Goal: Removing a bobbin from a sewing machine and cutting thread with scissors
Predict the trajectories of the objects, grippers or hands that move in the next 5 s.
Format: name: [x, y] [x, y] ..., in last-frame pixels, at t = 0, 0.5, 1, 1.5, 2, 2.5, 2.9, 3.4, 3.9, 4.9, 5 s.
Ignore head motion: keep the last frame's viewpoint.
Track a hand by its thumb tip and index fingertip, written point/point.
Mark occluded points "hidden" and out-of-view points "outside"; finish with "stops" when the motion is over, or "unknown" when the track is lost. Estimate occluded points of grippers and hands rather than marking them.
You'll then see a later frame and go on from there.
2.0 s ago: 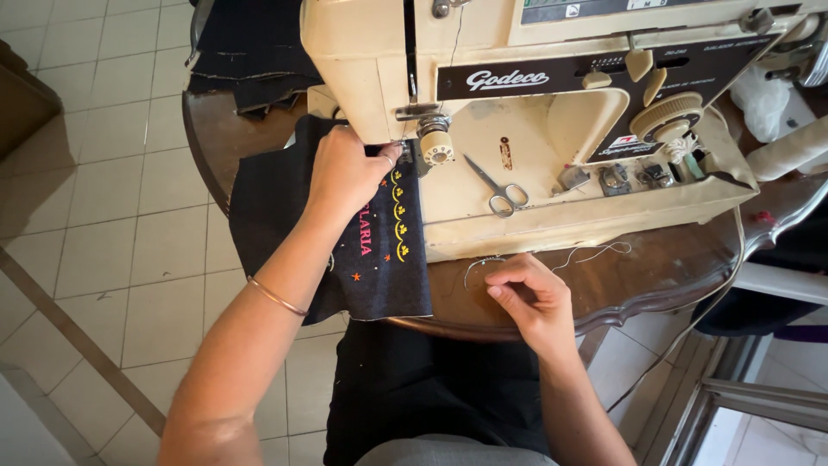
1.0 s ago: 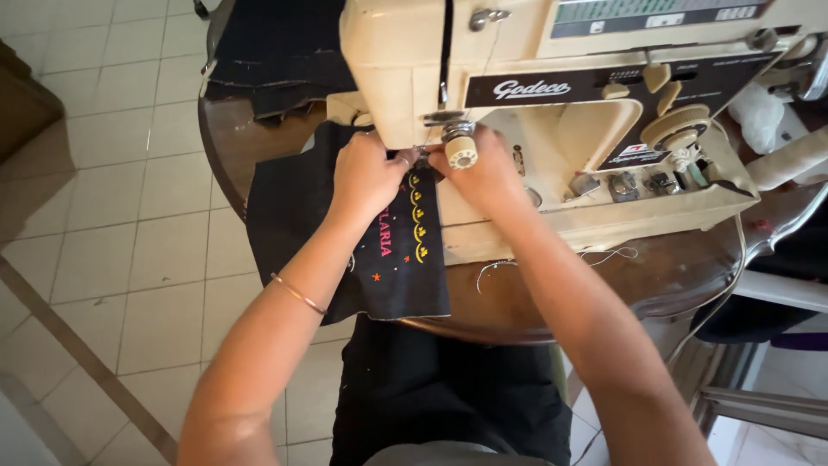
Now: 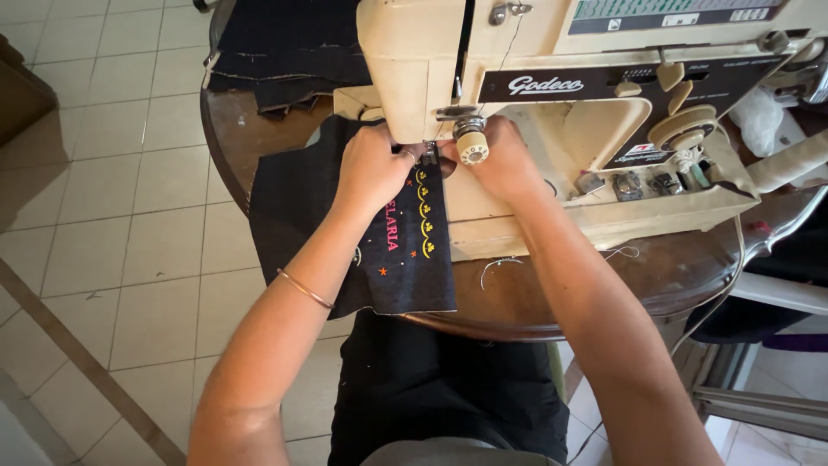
left hand: [416, 145]/[409, 144] [418, 177]/[416, 176] [381, 179]/[388, 179] [421, 225]/[421, 227] [387, 241]/[395, 242] [426, 235]/[431, 232] [433, 243]/[437, 236] [397, 162]/[398, 162] [419, 154]/[405, 151] [418, 156]/[405, 158] [416, 157]/[408, 158]
right hand: [440, 142]/[460, 149] [483, 130]/[477, 125] [486, 130]/[482, 121] [503, 139]/[498, 132] [520, 198]/[524, 194] [439, 287]/[439, 277] [437, 232]/[433, 232] [485, 208]/[481, 209] [474, 245]/[474, 248] stops

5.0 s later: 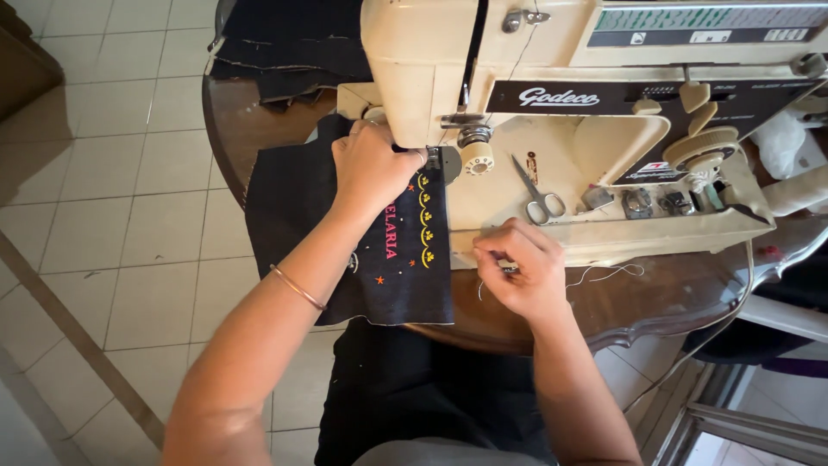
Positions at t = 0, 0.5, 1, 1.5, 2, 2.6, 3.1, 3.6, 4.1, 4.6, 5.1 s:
left hand: [422, 153]/[413, 153] [420, 154]/[411, 153] [429, 154]/[413, 151] [407, 153]/[412, 150] [413, 148]/[414, 147] [432, 158]/[420, 154] [425, 153]/[423, 132] [430, 149]/[415, 137] [428, 150]/[413, 136] [416, 149]/[403, 150] [430, 152]/[420, 153]
right hand: [476, 245]/[474, 250] [477, 244]/[475, 249] [478, 245]/[476, 249] [479, 242]/[475, 244] [482, 244]/[478, 248] [485, 280]/[486, 277] [482, 292]/[481, 284] stops

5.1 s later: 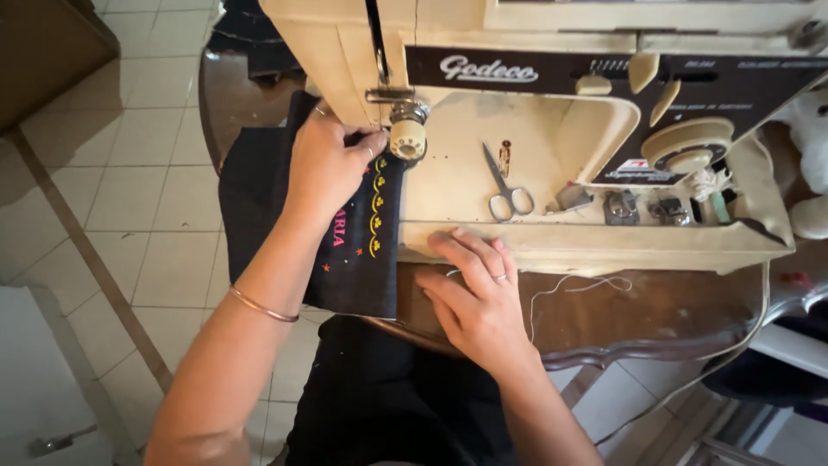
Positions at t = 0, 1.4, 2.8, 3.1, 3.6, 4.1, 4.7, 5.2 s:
left hand: [383, 134]/[376, 135] [372, 139]/[372, 140] [381, 132]/[377, 133] [400, 136]/[396, 134] [385, 143]/[380, 139] [383, 146]/[388, 139] [371, 142]/[387, 139] [378, 137]/[376, 130]
right hand: [426, 285]/[418, 278] [427, 280]/[423, 279] [434, 265]/[426, 263] [427, 148]/[434, 137] [395, 136]/[424, 130] [414, 137]/[434, 139] [450, 122]/[450, 118] [415, 134]/[446, 135]

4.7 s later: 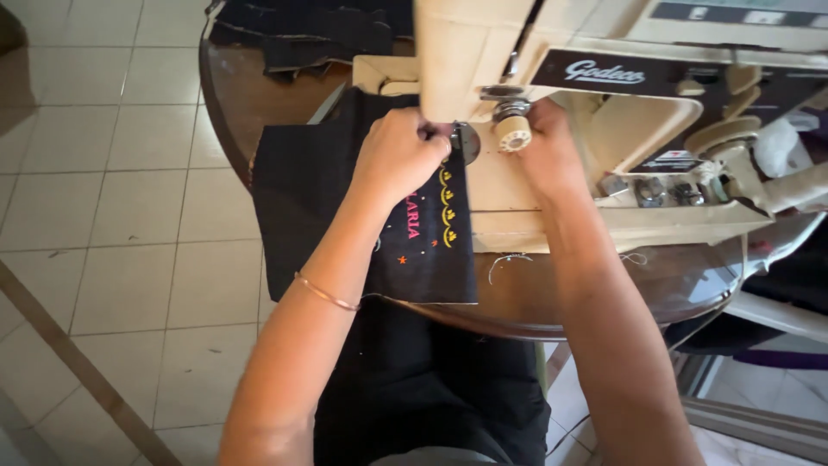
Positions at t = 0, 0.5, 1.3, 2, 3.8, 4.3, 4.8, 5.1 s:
left hand: [440, 141]/[446, 138] [439, 137]/[433, 130] [439, 185]/[465, 167] [435, 202]/[449, 187] [452, 216]/[466, 192] stops
right hand: [499, 123]/[496, 119] [461, 134]/[487, 136] [477, 201]/[481, 197] [492, 126]/[498, 96] [774, 301]/[752, 269] unknown

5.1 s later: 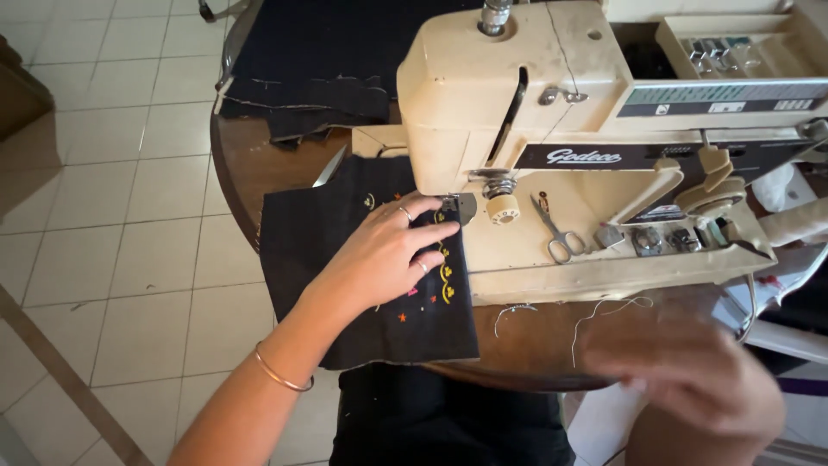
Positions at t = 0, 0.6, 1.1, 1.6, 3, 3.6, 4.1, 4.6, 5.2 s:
dark fabric piece with pink and yellow embroidery: [370, 264] [369, 253] [359, 260] [350, 263] [369, 260] [371, 255] [372, 249] [374, 243] [369, 234]
left hand: [441, 255]/[454, 228] [476, 323]/[480, 283] [430, 262]/[440, 235] [410, 245]/[431, 231] [421, 294]/[424, 287] [434, 275]/[463, 254] [439, 272]/[454, 254] [436, 266]/[442, 250] [437, 258]/[438, 243]
right hand: [634, 377]/[591, 370] [502, 265]/[464, 274] [455, 255]/[438, 234] [444, 250]/[438, 239] [476, 324]/[465, 324] [475, 332]/[466, 323] [480, 326]/[467, 320] [477, 316]/[464, 312] [478, 305]/[463, 301]

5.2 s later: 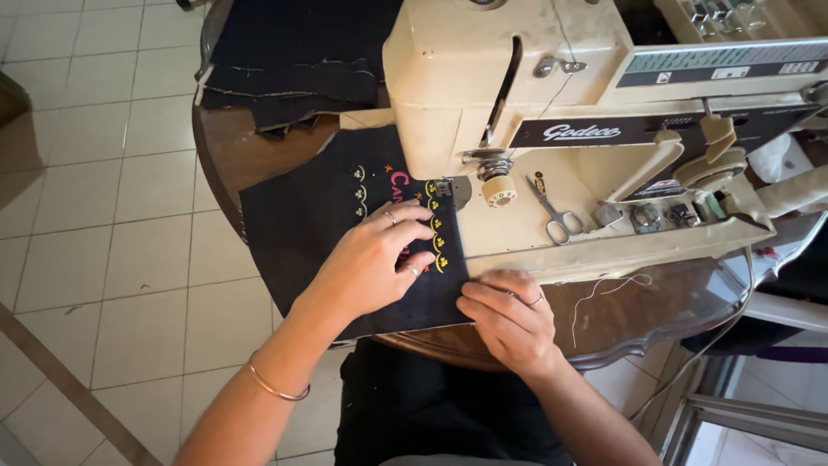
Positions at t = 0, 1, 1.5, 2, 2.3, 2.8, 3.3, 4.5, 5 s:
dark fabric piece with pink and yellow embroidery: [357, 237] [357, 221] [358, 212] [357, 207] [359, 208] [356, 201] [356, 193] stops
left hand: [430, 256]/[431, 239] [422, 238]/[430, 220] [424, 230]/[430, 211] [422, 234]/[431, 216] [439, 285]/[440, 266] [437, 279]/[437, 258] [434, 267]/[433, 249] [435, 263]/[437, 245] [428, 260]/[437, 249]
right hand: [474, 303]/[458, 300] [470, 291]/[459, 283] [466, 285]/[459, 274] [464, 290]/[457, 270] [463, 298]/[458, 270] [456, 298]/[458, 261] [451, 298]/[457, 251] [498, 243]/[456, 244] [492, 247]/[460, 252]

